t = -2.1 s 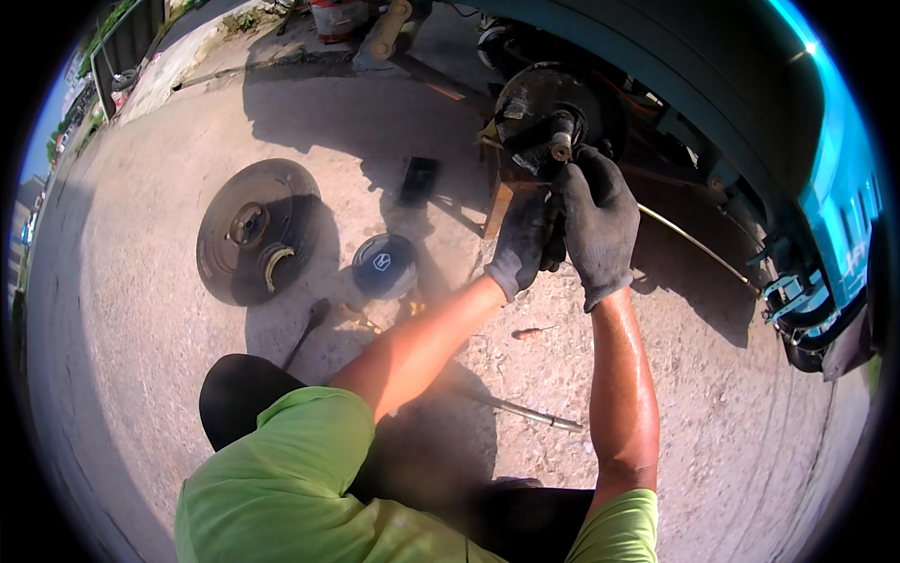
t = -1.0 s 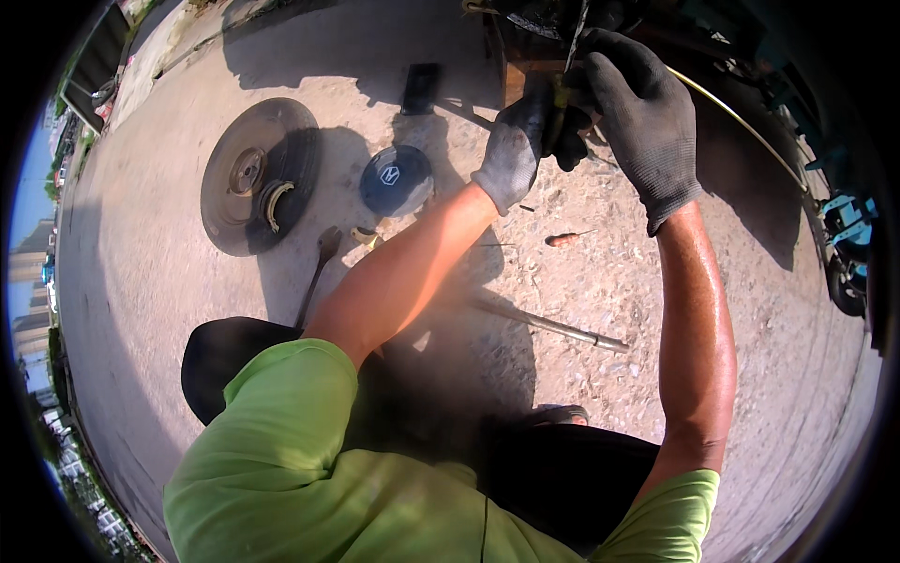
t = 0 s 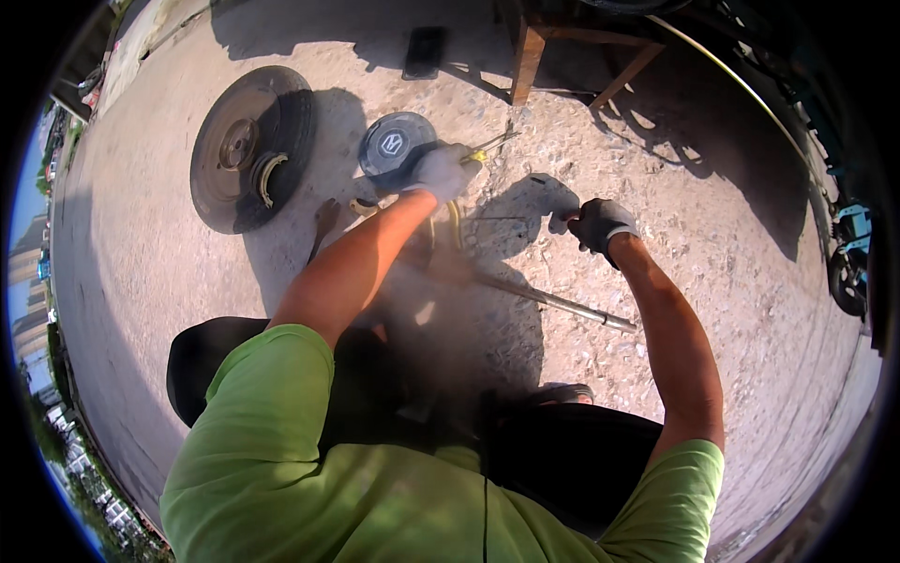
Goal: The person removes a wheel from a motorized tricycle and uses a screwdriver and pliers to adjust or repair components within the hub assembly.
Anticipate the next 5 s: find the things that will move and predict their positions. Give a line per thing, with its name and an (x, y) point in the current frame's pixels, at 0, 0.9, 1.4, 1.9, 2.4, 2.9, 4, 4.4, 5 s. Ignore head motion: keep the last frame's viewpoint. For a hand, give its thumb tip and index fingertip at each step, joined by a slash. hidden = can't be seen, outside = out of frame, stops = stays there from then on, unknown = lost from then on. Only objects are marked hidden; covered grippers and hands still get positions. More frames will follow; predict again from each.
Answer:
L-shaped metal hex key: (502, 218) (559, 119) outside (600, 28) hidden hidden outside hidden hidden
left hand: (479, 165)/(473, 152) (563, 109)/(561, 109) outside/(610, 11) outside/(592, 17) (556, 17)/outside outside outside outside/(635, 5) (624, 11)/(625, 16)
right hand: (571, 222)/(579, 233) (554, 154)/(548, 163) (584, 34)/(556, 27) outside outside (598, 3)/(566, 38) outside/(554, 9) (593, 10)/(587, 0) outside

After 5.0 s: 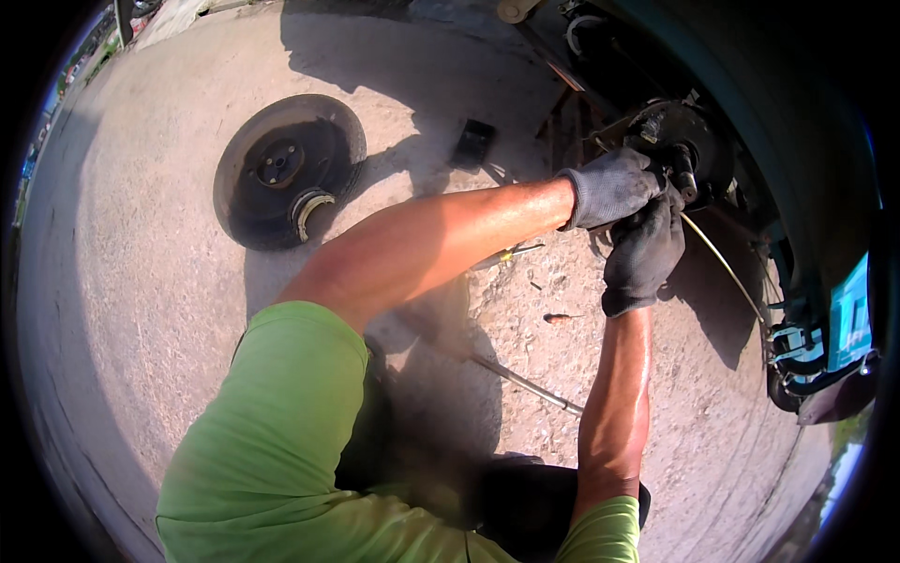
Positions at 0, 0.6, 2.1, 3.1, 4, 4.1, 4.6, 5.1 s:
left hand: (655, 193)/(654, 193) (654, 195)/(654, 200) (645, 200)/(651, 197) (648, 186)/(653, 189) (673, 183)/(684, 193) (673, 184)/(685, 195) (672, 186)/(683, 193) (672, 192)/(684, 196)
right hand: (664, 193)/(648, 179) (667, 195)/(651, 178) (645, 211)/(653, 192) (663, 209)/(649, 199) (664, 200)/(659, 185) (662, 202)/(660, 185) (669, 198)/(655, 185) (675, 196)/(655, 190)

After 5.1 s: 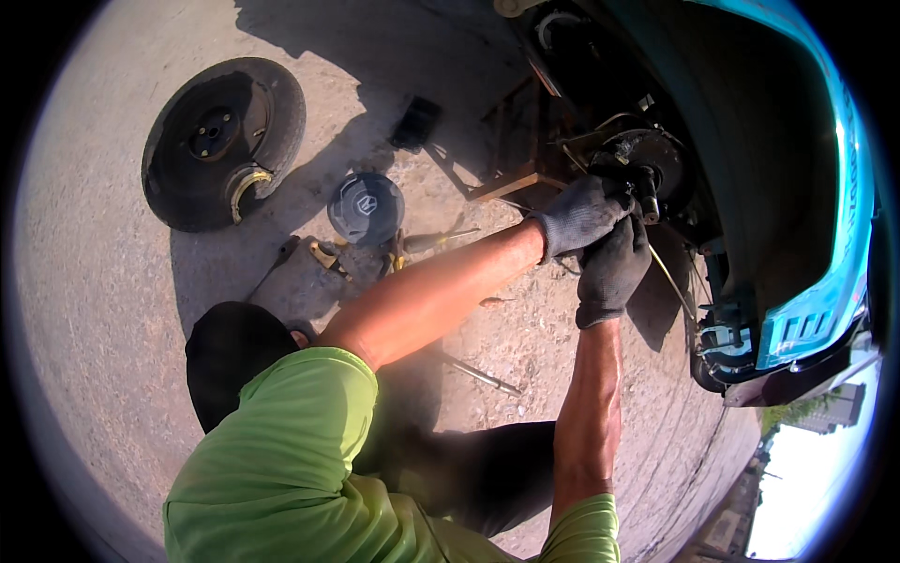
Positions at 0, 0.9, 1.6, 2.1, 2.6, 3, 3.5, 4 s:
L-shaped metal hex key: hidden hidden hidden hidden hidden (617, 195) (609, 222) (599, 210)
left hand: (626, 203)/(636, 207) (625, 201)/(635, 209) (628, 203)/(634, 206) (628, 201)/(639, 205) (623, 209)/(625, 204) (586, 196)/(589, 193) (619, 210)/(603, 217) (553, 200)/(535, 223)
right hand: (632, 210)/(611, 201) (632, 210)/(606, 210) (630, 213)/(605, 212) (626, 214)/(604, 212) (625, 217)/(602, 215) (606, 222)/(594, 203) (619, 224)/(599, 206) (631, 243)/(595, 232)

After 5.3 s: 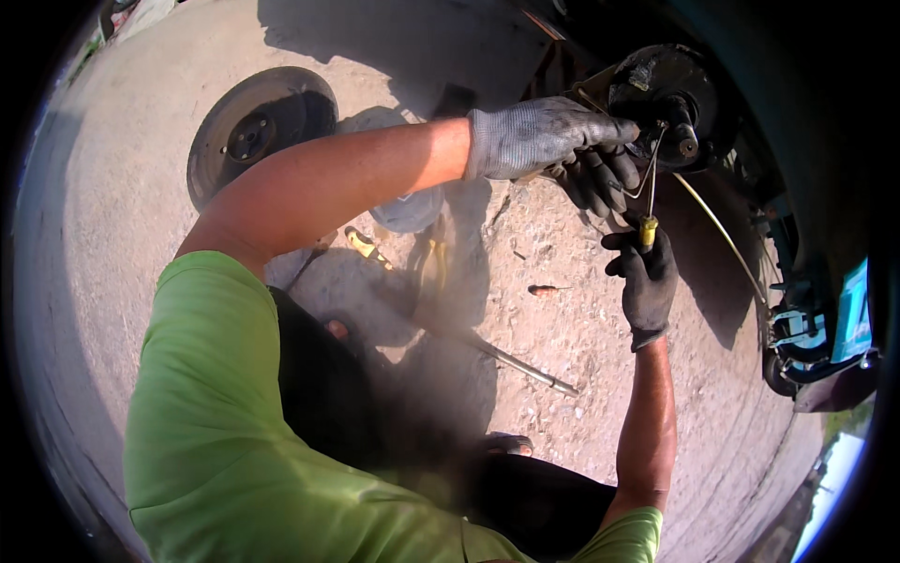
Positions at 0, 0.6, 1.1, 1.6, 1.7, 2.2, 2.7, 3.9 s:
yellow-handled screwdriver: (650, 218) (653, 206) (632, 215) (632, 218) (632, 219) (650, 195) hidden (588, 268)
L-shaped metal hex key: (648, 167) (655, 144) (655, 142) (658, 143) (659, 144) (656, 143) hidden (680, 147)
left hand: (637, 144)/(629, 186) (651, 194)/(664, 200) (661, 179)/(660, 192) (665, 181)/(659, 193) (665, 181)/(659, 193) (662, 179)/(659, 195) (672, 182)/(666, 195) (689, 213)/(685, 225)
right hand: (629, 248)/(630, 217) (635, 234)/(636, 212) (613, 229)/(609, 215) (612, 234)/(609, 220) (616, 231)/(611, 217) (633, 214)/(629, 200) (583, 189)/(590, 203) (594, 291)/(592, 296)

